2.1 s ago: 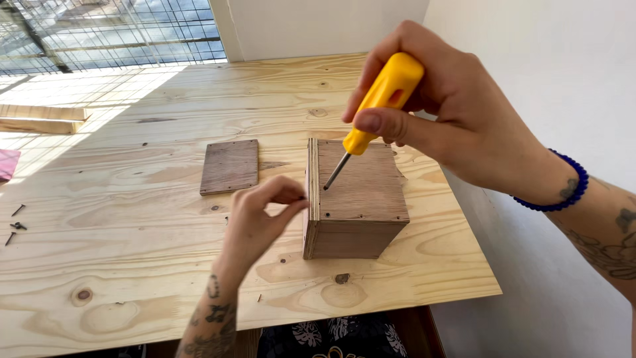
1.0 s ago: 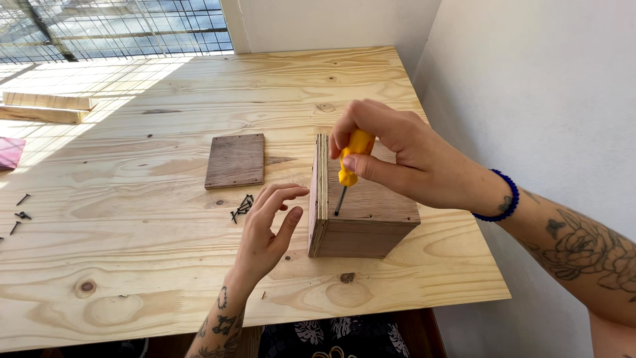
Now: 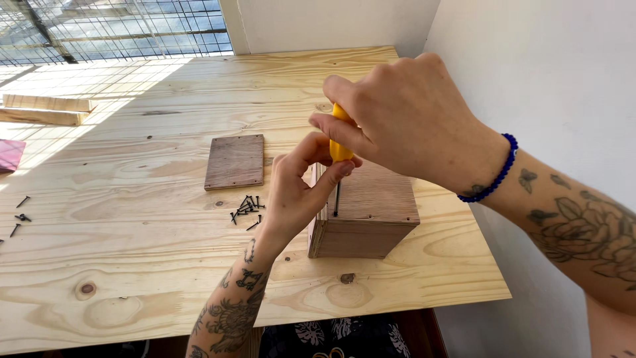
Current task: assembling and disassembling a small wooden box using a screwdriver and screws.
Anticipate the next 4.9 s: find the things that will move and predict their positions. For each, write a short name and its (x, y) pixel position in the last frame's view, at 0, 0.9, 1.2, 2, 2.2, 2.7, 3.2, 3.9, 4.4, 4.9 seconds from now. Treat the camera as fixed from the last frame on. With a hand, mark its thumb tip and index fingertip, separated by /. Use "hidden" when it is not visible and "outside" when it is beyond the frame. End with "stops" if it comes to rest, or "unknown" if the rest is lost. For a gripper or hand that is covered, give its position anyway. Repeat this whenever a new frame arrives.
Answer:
yellow-handled screwdriver: (341, 151) (342, 165) (338, 161) (344, 159) stops
left hand: (351, 160)/(346, 149) (358, 182)/(341, 168) (337, 174)/(351, 155) (343, 170)/(356, 150) (337, 163)/(352, 159) (337, 164)/(355, 159) (342, 168)/(361, 145) (341, 171)/(367, 152) (344, 169)/(363, 143) (355, 176)/(353, 153)
right hand: (317, 117)/(365, 113) (319, 135)/(365, 138) (339, 139)/(355, 148) (355, 168)/(342, 154) (329, 151)/(345, 151) (326, 149)/(349, 153) (326, 137)/(351, 132) (346, 145)/(367, 158) (351, 155)/(366, 156) (353, 163)/(329, 169)

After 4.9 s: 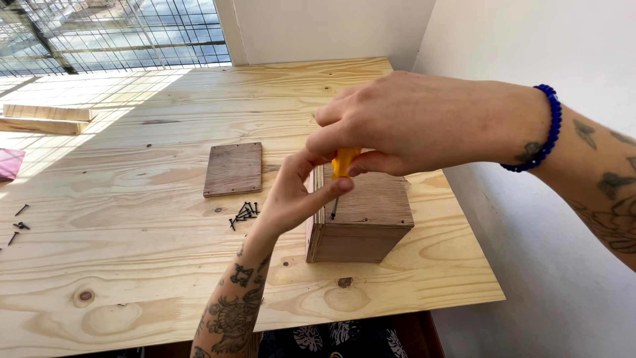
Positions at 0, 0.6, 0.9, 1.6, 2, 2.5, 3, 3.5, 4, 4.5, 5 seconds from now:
yellow-handled screwdriver: (344, 164) (349, 164) (339, 158) (340, 156) (337, 154) (338, 155) (341, 156) (343, 156) (339, 150) (336, 146) (379, 107)
black screw: (333, 217) (333, 216) (334, 216) (333, 216) (334, 215) (334, 214) (334, 213) (333, 214) (334, 213) (335, 213) (304, 198)
left hand: (352, 179)/(350, 158) (333, 165)/(363, 154) (345, 170)/(339, 160) (352, 169)/(343, 154) (347, 166)/(341, 144) (355, 165)/(344, 146) (355, 166)/(354, 156) (348, 166)/(347, 139) (358, 174)/(351, 144) (344, 221)/(346, 172) (311, 203)/(304, 195)
right hand: (349, 167)/(326, 173) (338, 145)/(362, 159) (339, 157)/(335, 143) (308, 130)/(359, 128) (302, 143)/(342, 123) (305, 139)/(339, 129) (301, 156)/(339, 129) (333, 152)/(336, 130) (326, 156)/(331, 136) (341, 149)/(315, 117) (392, 115)/(401, 72)

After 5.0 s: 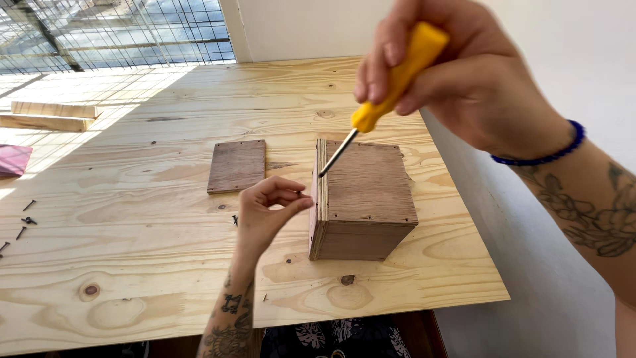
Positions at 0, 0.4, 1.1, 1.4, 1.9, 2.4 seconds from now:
yellow-handled screwdriver: (378, 104) (440, 263) (405, 279) (394, 235) (429, 233) (444, 237)
wooden box: (362, 201) (362, 201) (341, 206) (311, 212) (326, 217) (338, 218)
black screw: (305, 196) hidden hidden hidden (266, 208) (266, 208)
left hand: (312, 201)/(305, 193) (288, 209)/(270, 179) (283, 178)/(293, 172) (277, 245)/(258, 221) (335, 296)/(285, 251) (296, 257)/(272, 225)
right hand: (391, 113)/(400, 69) (403, 267)/(405, 256) (380, 274)/(385, 231) (364, 257)/(368, 206) (393, 233)/(384, 204) (407, 221)/(399, 206)

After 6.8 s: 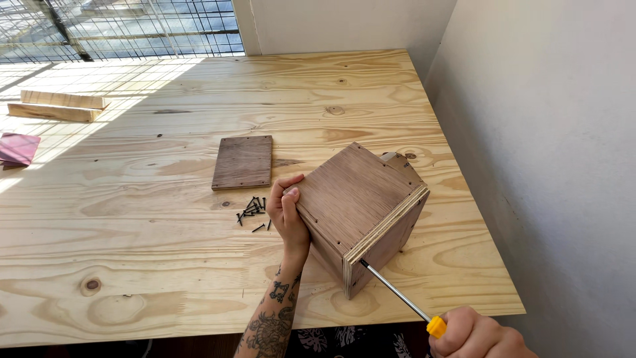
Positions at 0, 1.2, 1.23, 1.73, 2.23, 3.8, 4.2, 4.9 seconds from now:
yellow-handled screwdriver: hidden (435, 307) (442, 303) (447, 286) (421, 337) (443, 277) (446, 280) (443, 283)
wooden box: (356, 214) (354, 201) (354, 201) (354, 207) (357, 214) (349, 199) stops
black screw: hidden (377, 238) (377, 237) (369, 246) (352, 263) (362, 237) stops

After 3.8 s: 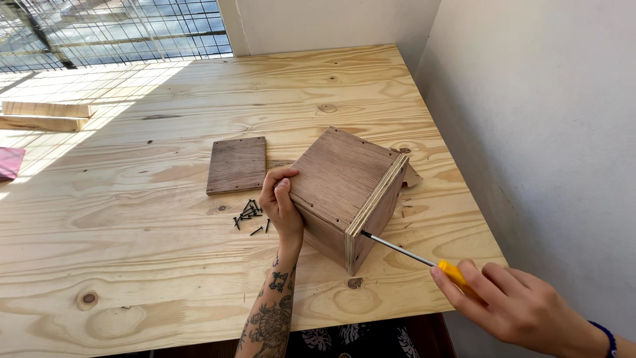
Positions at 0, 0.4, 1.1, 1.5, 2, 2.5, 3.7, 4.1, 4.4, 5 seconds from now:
yellow-handled screwdriver: (445, 268) (448, 272) (446, 275) (442, 272) (446, 279) (445, 277) (442, 279) (447, 282) (449, 282) (452, 272)
right hand: (476, 278)/(439, 266) (457, 265)/(435, 269) (465, 278)/(431, 270) (454, 290)/(439, 266) (462, 270)/(445, 273) (448, 300)/(446, 264) (454, 289)/(422, 274) (450, 303)/(421, 268) (458, 283)/(424, 270) (453, 280)/(432, 282)

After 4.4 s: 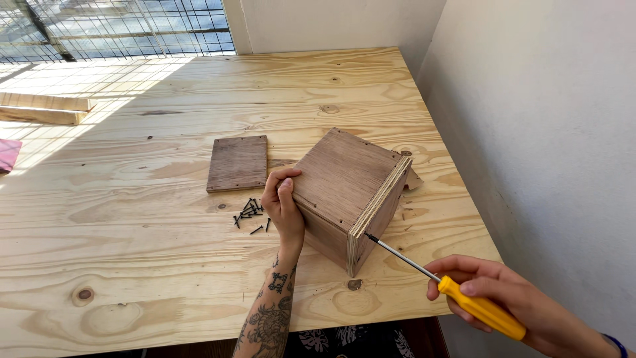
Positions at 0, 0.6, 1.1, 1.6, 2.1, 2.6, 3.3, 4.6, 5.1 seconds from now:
left hand: (285, 182)/(299, 175) (287, 181)/(300, 175) (286, 181)/(299, 175) (287, 181)/(300, 175) (289, 180)/(287, 160) (402, 286)/(413, 270) (402, 262)/(406, 258) (450, 309)/(446, 283) (466, 319)/(464, 287)
right hand: (459, 288)/(425, 273) (454, 284)/(432, 286) (464, 297)/(451, 268) (463, 297)/(449, 277) (460, 290)/(445, 279) (476, 295)/(453, 290) (507, 335)/(500, 316) (494, 319)/(481, 329) outside/(495, 312)

